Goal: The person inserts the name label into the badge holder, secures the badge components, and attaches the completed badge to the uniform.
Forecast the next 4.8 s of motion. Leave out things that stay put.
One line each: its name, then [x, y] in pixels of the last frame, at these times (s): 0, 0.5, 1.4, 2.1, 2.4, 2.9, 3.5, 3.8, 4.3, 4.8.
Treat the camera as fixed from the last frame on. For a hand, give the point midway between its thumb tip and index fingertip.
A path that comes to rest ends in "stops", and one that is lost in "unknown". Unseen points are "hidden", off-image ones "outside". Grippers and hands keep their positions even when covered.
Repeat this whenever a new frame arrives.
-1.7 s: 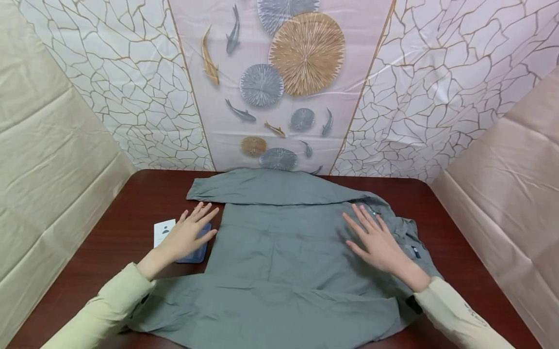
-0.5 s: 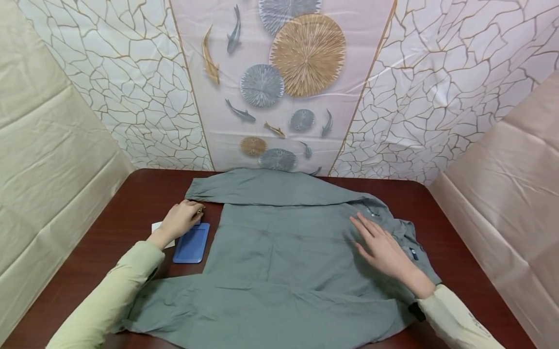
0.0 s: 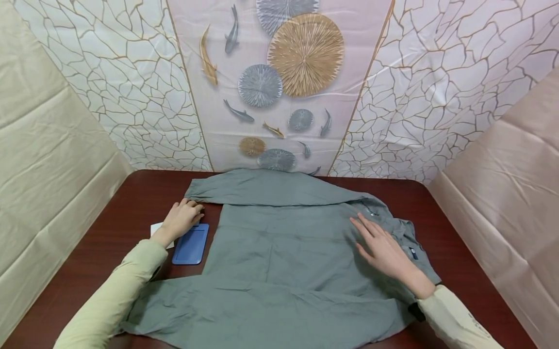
blue badge holder frame with clear window: [190, 244] [190, 244] [191, 245] [195, 241] [195, 240] [201, 237] [205, 220] [222, 213] [252, 223] [281, 239]
metal badge clip with clear strap: [197, 217] [197, 218] [198, 216] [201, 211] [199, 208] [203, 210] [210, 202] [222, 195] [250, 200] [279, 214]
left hand: [210, 212] [208, 210] [206, 210] [210, 205] [209, 201] [212, 205] [224, 195] [237, 184] [264, 189] [289, 202]
right hand: [357, 232] [358, 232] [356, 232] [356, 232] [356, 233] [352, 232] [344, 230] [338, 231] [322, 230] [297, 233]

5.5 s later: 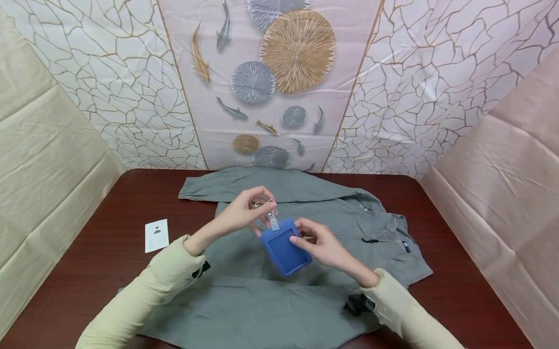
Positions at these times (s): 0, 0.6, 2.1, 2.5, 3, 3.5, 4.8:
blue badge holder frame with clear window: [286, 247] [304, 246] [294, 211] [291, 212] [288, 215] [289, 219] [290, 265]
metal badge clip with clear strap: [272, 216] [272, 248] [276, 247] [277, 249] [277, 250] [279, 246] [271, 244]
left hand: [281, 206] [281, 246] [294, 234] [293, 237] [294, 243] [296, 243] [280, 241]
right hand: [295, 235] [300, 228] [279, 226] [277, 228] [278, 228] [285, 224] [288, 241]

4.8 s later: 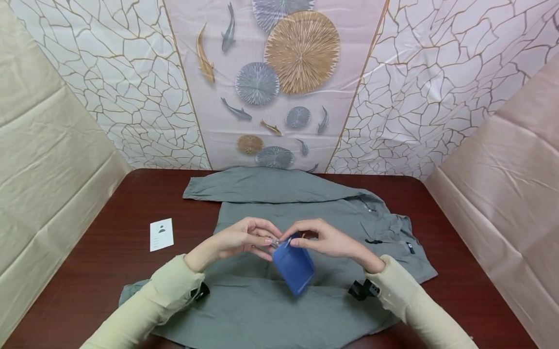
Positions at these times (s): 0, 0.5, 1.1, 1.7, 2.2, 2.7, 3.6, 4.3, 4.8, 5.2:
blue badge holder frame with clear window: [293, 265] [294, 270] [289, 262] [287, 257] [287, 266] [286, 268] [281, 263] [278, 258] [276, 256] [274, 253]
metal badge clip with clear strap: [275, 243] [276, 238] [281, 226] [285, 218] [291, 219] [295, 219] [300, 219] [297, 228] [298, 235] [299, 241]
left hand: [284, 241] [285, 228] [278, 221] [287, 227] [290, 232] [291, 237] [285, 241] [279, 238] [277, 237] [276, 235]
right hand: [292, 241] [292, 242] [294, 232] [297, 227] [301, 216] [298, 218] [305, 216] [307, 224] [307, 229] [308, 232]

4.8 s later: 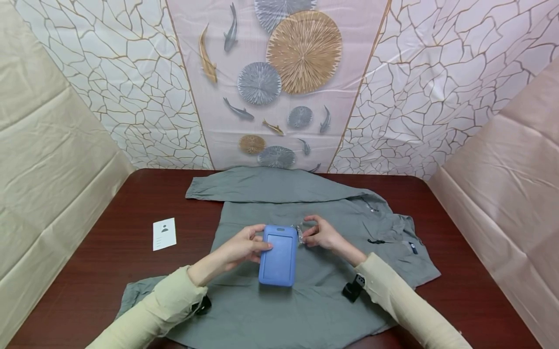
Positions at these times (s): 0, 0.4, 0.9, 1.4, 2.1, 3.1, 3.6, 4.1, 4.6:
blue badge holder frame with clear window: [279, 256] [277, 253] [277, 248] [280, 246] [284, 243] [284, 246] [276, 246] stops
right hand: [309, 228] [310, 231] [306, 228] [297, 230] [300, 233] [292, 233] [292, 234] [297, 230] [297, 225]

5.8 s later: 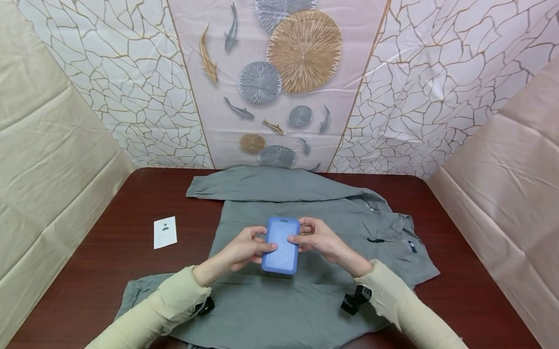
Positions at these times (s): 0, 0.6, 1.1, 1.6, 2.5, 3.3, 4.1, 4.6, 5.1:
blue badge holder frame with clear window: [281, 246] [279, 251] [281, 251] [281, 253] [283, 256] [277, 248] [266, 235] stops
solid blue badge holder back plate: [281, 244] [282, 238] [284, 232] [286, 228] [293, 217] [317, 210] [322, 229] [323, 239] [322, 239]
left hand: [283, 241] [285, 238] [284, 236] [284, 240] [284, 243] [279, 240] [266, 227] stops
right hand: [294, 233] [295, 233] [296, 227] [299, 223] [307, 214] [329, 208] [334, 228] [336, 234] [337, 234]

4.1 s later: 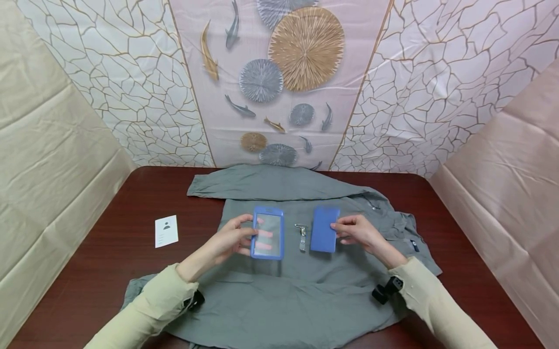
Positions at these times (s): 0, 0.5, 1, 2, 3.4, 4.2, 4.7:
blue badge holder frame with clear window: [268, 234] [268, 235] [269, 235] [273, 235] [278, 236] [280, 238] [283, 237]
solid blue badge holder back plate: [325, 229] [326, 239] [325, 239] [325, 253] stops
left hand: [268, 226] [269, 228] [269, 228] [273, 228] [276, 229] [256, 226] [221, 214]
right hand: [335, 227] [338, 233] [339, 233] [328, 224] [297, 228] [298, 230] [302, 230]

